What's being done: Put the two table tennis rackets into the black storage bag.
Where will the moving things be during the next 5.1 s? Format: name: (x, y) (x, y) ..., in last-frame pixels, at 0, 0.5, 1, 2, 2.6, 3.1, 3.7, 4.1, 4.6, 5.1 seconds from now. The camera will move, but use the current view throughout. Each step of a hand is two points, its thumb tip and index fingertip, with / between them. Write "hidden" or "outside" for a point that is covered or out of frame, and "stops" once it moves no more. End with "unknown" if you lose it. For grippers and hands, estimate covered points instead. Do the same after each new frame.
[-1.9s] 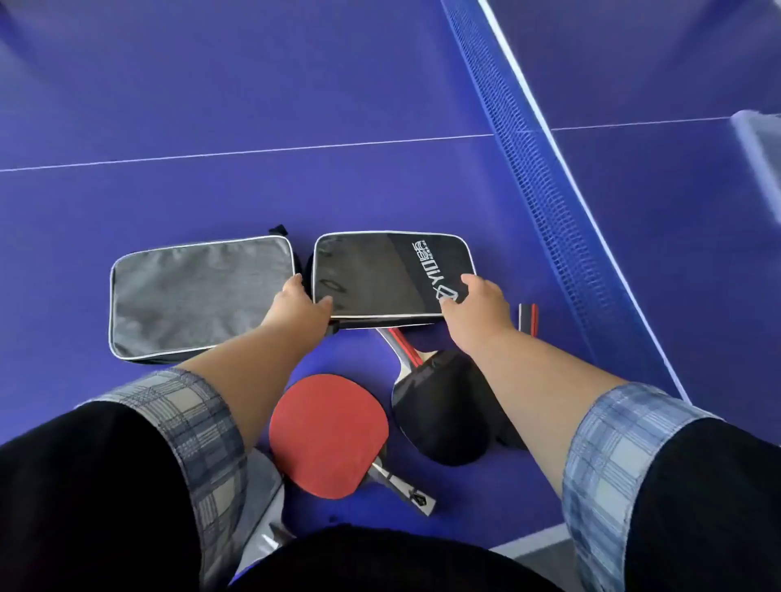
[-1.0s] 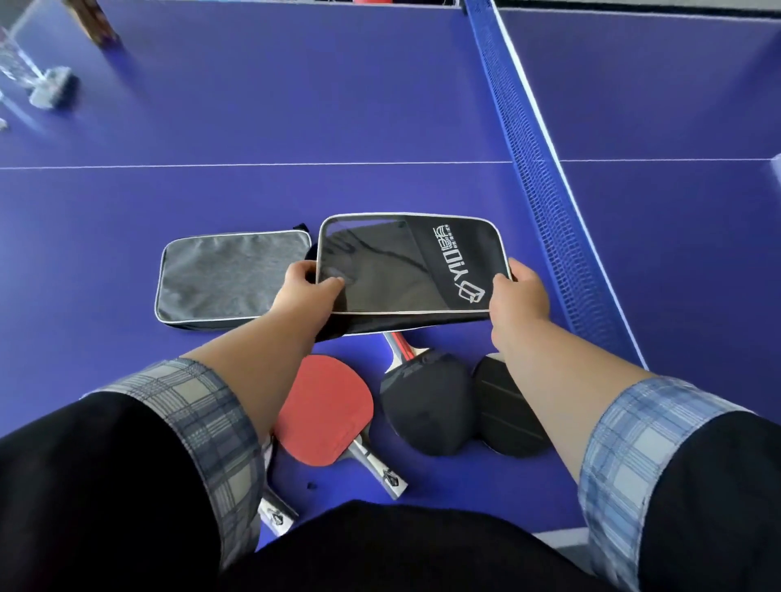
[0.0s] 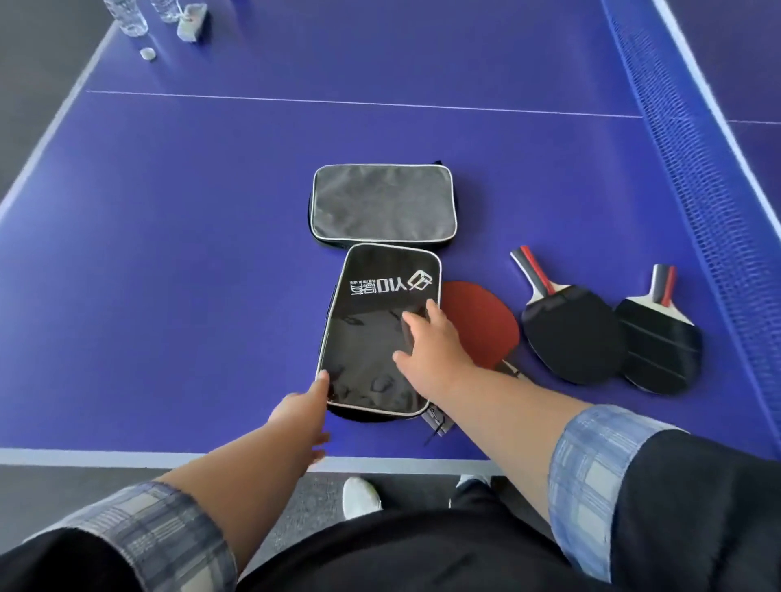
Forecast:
black storage bag with white logo: (381, 330) (392, 332) (461, 326) (441, 335) (443, 329) stops
striped black racket with red handle: (657, 339) (657, 339) (657, 339) (657, 339) (656, 341) (684, 329) (492, 308) (383, 337) (382, 343) (377, 324)
plain black racket with red handle: (571, 330) (571, 330) (571, 330) (571, 330) (571, 330) (571, 330) (571, 330) (571, 330) (571, 330) (572, 307)
left hand: (324, 373)/(329, 405) (471, 413)/(472, 361) (464, 362)/(461, 306) (453, 301)/(433, 263) (602, 356)/(607, 320) (665, 337)/(640, 295) (457, 301)/(455, 296) (329, 331)/(344, 311) (343, 347)/(345, 337) (476, 318)/(475, 286)
right hand: (396, 353)/(408, 314) (437, 294)/(425, 282) (568, 351)/(567, 305) (458, 300)/(462, 264) (670, 334)/(719, 344) (712, 311)/(704, 318) (512, 280)/(508, 283) (423, 340)/(418, 314) (396, 352)/(427, 317) (568, 309)/(574, 294)

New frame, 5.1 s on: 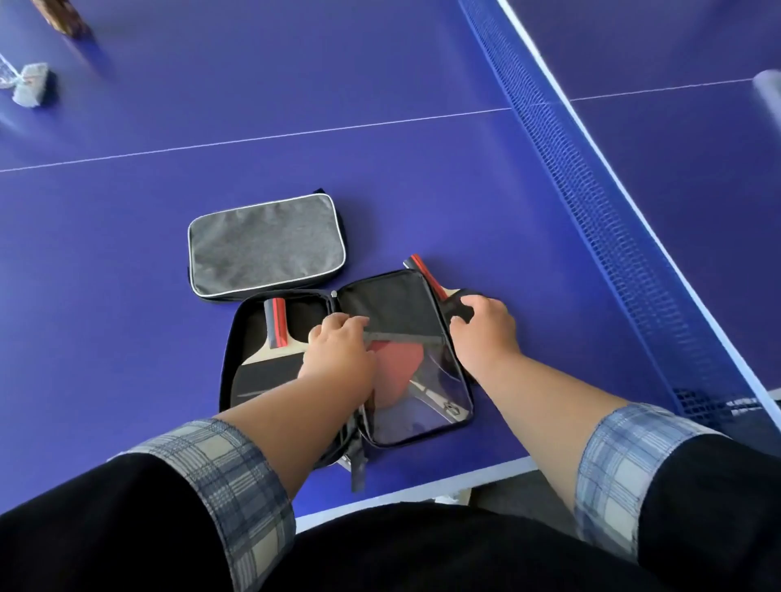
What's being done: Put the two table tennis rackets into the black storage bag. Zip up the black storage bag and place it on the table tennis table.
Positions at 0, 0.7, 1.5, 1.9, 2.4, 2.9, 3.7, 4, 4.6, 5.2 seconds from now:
black storage bag with white logo: (354, 364) (354, 364) (354, 364) (354, 364) (354, 364) (348, 370) (294, 381) (274, 371) (290, 378) (287, 390)
plain black racket with red handle: (464, 312) (482, 331) (410, 324) (284, 384) (268, 410) (271, 424) (271, 424) hidden hidden hidden
left hand: (366, 350)/(363, 315) (476, 364)/(463, 322) (359, 321)/(354, 316) (239, 376)/(244, 367) (228, 402)/(237, 395) (253, 377)/(250, 346) (304, 318)/(310, 319) (228, 348)/(248, 334) (228, 378)/(221, 351) (231, 359)/(253, 344)
right hand: (457, 318)/(464, 300) (491, 314)/(489, 320) (441, 304)/(435, 301) (339, 372)/(326, 369) (336, 393)/(340, 366) (423, 338)/(436, 320) (277, 375)/(271, 337) (241, 406)/(237, 364) (286, 367)/(297, 339) (306, 384)/(318, 373)

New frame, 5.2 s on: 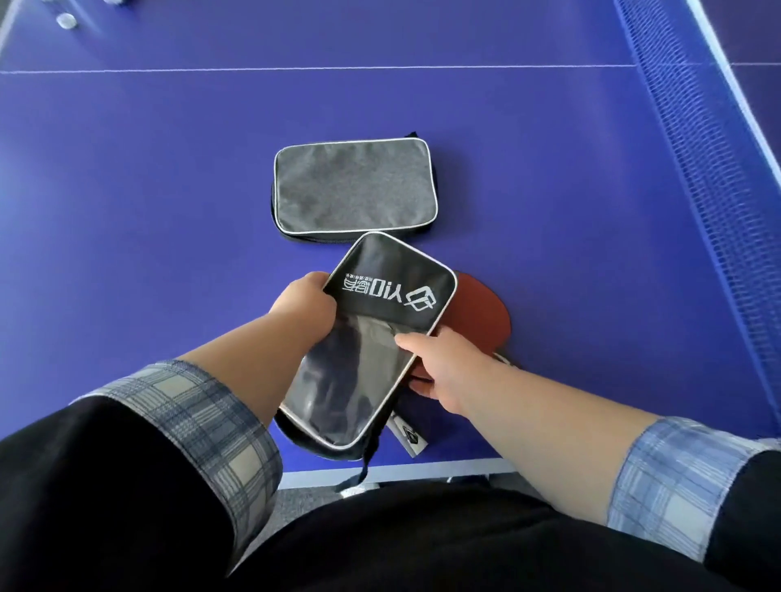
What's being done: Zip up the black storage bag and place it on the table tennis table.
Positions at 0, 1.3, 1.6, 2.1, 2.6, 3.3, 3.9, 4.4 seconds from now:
left hand: (316, 301)/(335, 290) (419, 268)/(420, 275) (430, 283)/(426, 272) (458, 394)/(451, 426) (447, 370)/(463, 380) (446, 384)/(440, 385) (401, 361)/(388, 379) (349, 365)/(317, 370)
right hand: (393, 340)/(403, 330) (444, 363)/(437, 356) (457, 386)/(457, 379) (456, 396)/(459, 393) (462, 401)/(461, 400) (494, 306)/(506, 310) (476, 313)/(478, 323) (448, 373)/(448, 383)

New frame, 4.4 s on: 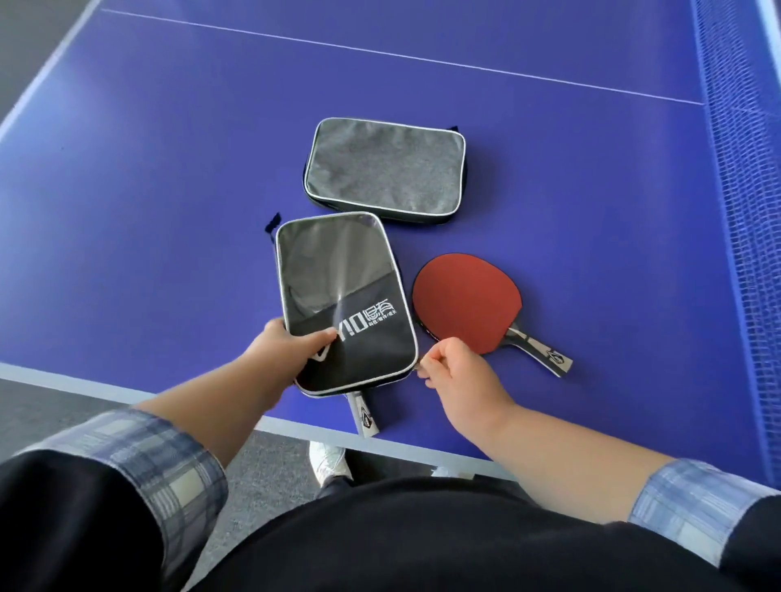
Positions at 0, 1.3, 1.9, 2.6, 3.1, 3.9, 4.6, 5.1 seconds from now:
black storage bag with white logo: (347, 303) (324, 307) (295, 297) (262, 299) (277, 302) (295, 279) (595, 319) (636, 291)
left hand: (335, 327)/(307, 327) (342, 371)/(353, 380) (280, 328)/(294, 342) (321, 309)/(328, 333) (332, 339)/(334, 344) (282, 358)/(279, 337) (584, 355)/(573, 342) (633, 324)/(621, 306)
right hand: (429, 358)/(426, 367) (405, 302)/(410, 313) (367, 326)/(372, 339) (349, 334)/(358, 345) (379, 259)/(386, 270) (355, 260)/(341, 279) (674, 342)/(701, 358) (722, 328)/(732, 310)

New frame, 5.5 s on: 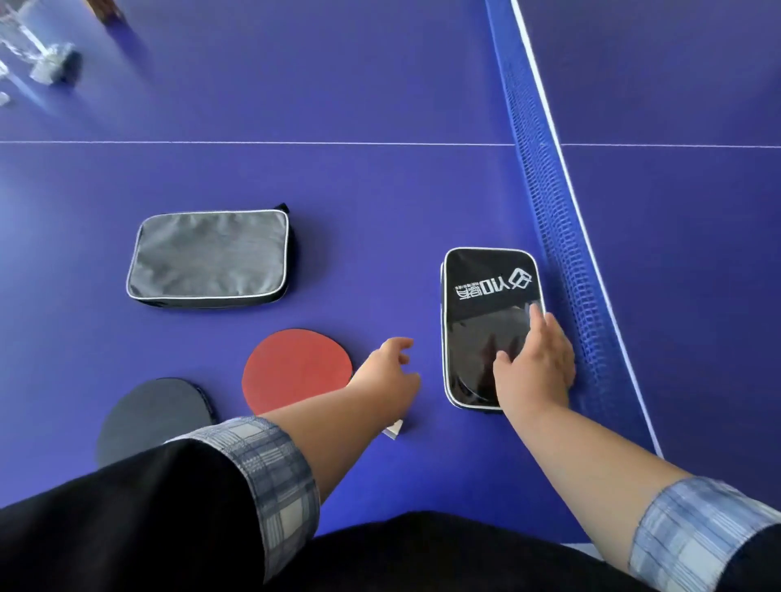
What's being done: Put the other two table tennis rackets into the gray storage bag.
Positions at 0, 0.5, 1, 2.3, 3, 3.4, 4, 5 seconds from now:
gray storage bag: (210, 256) (210, 256) (212, 256) (244, 375) (253, 376) (184, 364) (200, 367) (201, 351)
red racket with gray handle: (298, 375) (298, 375) (298, 375) (298, 375) (298, 375) (298, 375) (298, 375) (329, 393)
left hand: (410, 371)/(406, 337) (150, 357)/(154, 336) (144, 290)/(146, 291) (214, 489)/(242, 456) (200, 448)/(196, 378) (143, 463)/(153, 353) (113, 442)/(138, 390) (210, 454)/(237, 440)
right hand: (501, 354)/(538, 309) (292, 340)/(316, 313) (273, 279)/(292, 271) (318, 328)/(345, 299) (288, 387)/(284, 383) (179, 319)/(153, 327) (150, 413)/(170, 365) (351, 423)/(364, 414)

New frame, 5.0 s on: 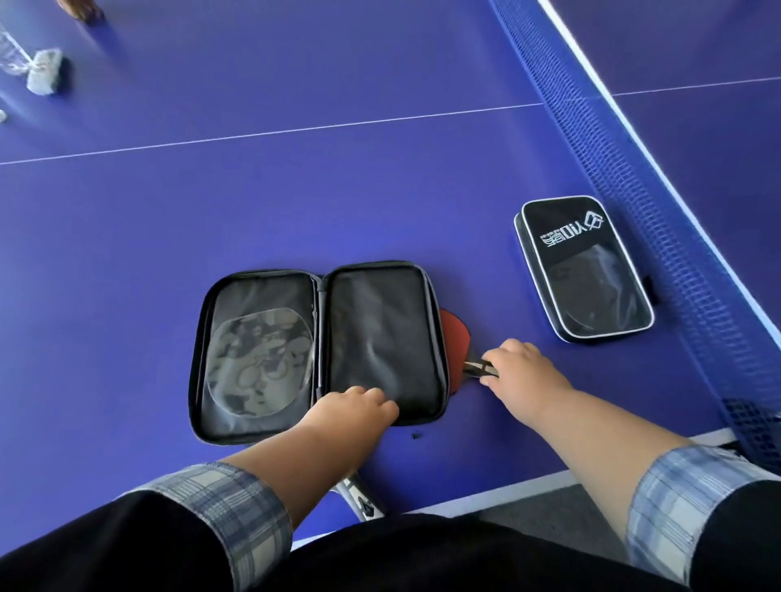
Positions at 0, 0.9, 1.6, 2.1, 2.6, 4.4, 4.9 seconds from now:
red racket with gray handle: (454, 352) (531, 341) (440, 287) (365, 281) (377, 286) (370, 307) (370, 307)
black racket with gray handle: (345, 485) (345, 485) (345, 485) (345, 485) (345, 485) (305, 462) (272, 530)
left hand: (364, 427)/(383, 410) (498, 368)/(501, 372) (410, 335)/(400, 308) (335, 323)/(343, 311) (341, 320)/(333, 315) unknown
right hand: (482, 374)/(487, 365) (568, 402)/(570, 397) (478, 364)/(470, 352) (393, 357)/(395, 340) (387, 362)/(400, 353) (342, 512)/(367, 475) outside/(347, 564)

